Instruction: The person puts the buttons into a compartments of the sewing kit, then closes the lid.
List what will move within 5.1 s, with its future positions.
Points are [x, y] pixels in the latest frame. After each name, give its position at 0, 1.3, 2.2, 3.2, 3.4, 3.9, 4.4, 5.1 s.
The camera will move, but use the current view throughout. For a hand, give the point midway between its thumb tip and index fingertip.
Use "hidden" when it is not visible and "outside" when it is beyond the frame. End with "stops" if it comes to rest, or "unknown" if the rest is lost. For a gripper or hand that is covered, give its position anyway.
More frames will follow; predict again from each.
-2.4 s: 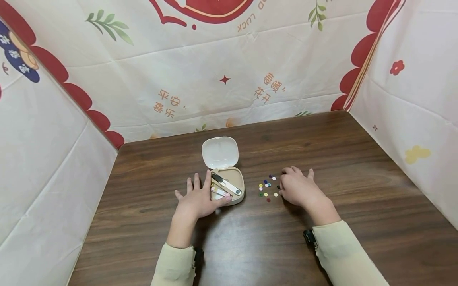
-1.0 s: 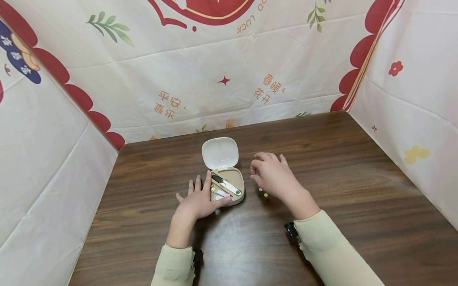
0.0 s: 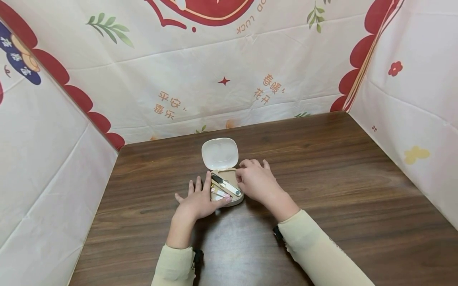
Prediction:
pale yellow button: [275, 195] [275, 195] [275, 195] [275, 195] [275, 195] [275, 195] [275, 195] [269, 186]
right hand: [248, 184] [248, 179] [274, 182] [280, 193] [281, 195] [282, 196] [284, 197] [279, 189]

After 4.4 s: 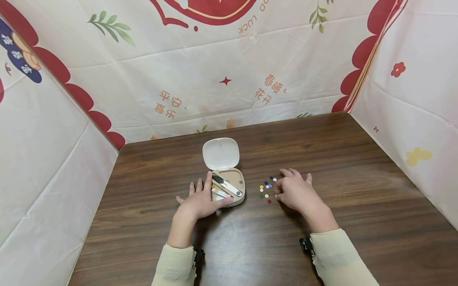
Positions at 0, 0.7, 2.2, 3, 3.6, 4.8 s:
pale yellow button: [276, 195] [271, 186] [241, 185] stops
right hand: [285, 198] [280, 189] [249, 186] [250, 184] [260, 182] [278, 187]

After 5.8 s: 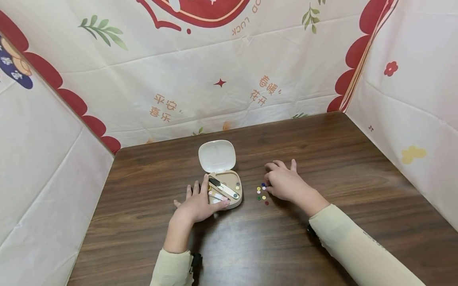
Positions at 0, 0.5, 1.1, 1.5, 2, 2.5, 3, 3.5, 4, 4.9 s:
translucent teal button: [267, 187] [262, 185] [247, 180] [233, 182] [232, 183] stops
right hand: [275, 190] [272, 189] [255, 183] [242, 183] [240, 185] [239, 185] [242, 183] [254, 175] [267, 183] [272, 189]

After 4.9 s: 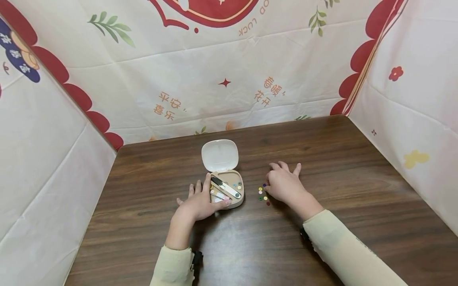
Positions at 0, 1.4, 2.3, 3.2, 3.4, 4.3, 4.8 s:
pale blue-white button: [266, 188] [264, 188] [252, 179] [237, 179] stops
right hand: [274, 190] [275, 189] [263, 181] [246, 181] [246, 182] [244, 181] [249, 181]

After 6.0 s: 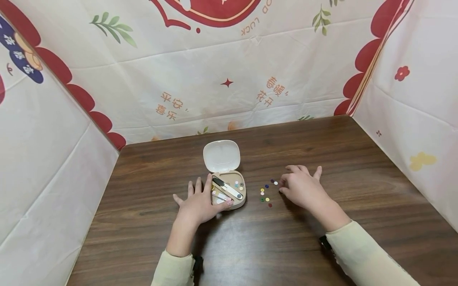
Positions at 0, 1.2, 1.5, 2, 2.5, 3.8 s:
black button: [281, 191] [281, 190] [284, 188] [287, 193] [285, 190] [235, 177]
right hand: [287, 190] [288, 192] [291, 192] [296, 196] [294, 193] [244, 183]

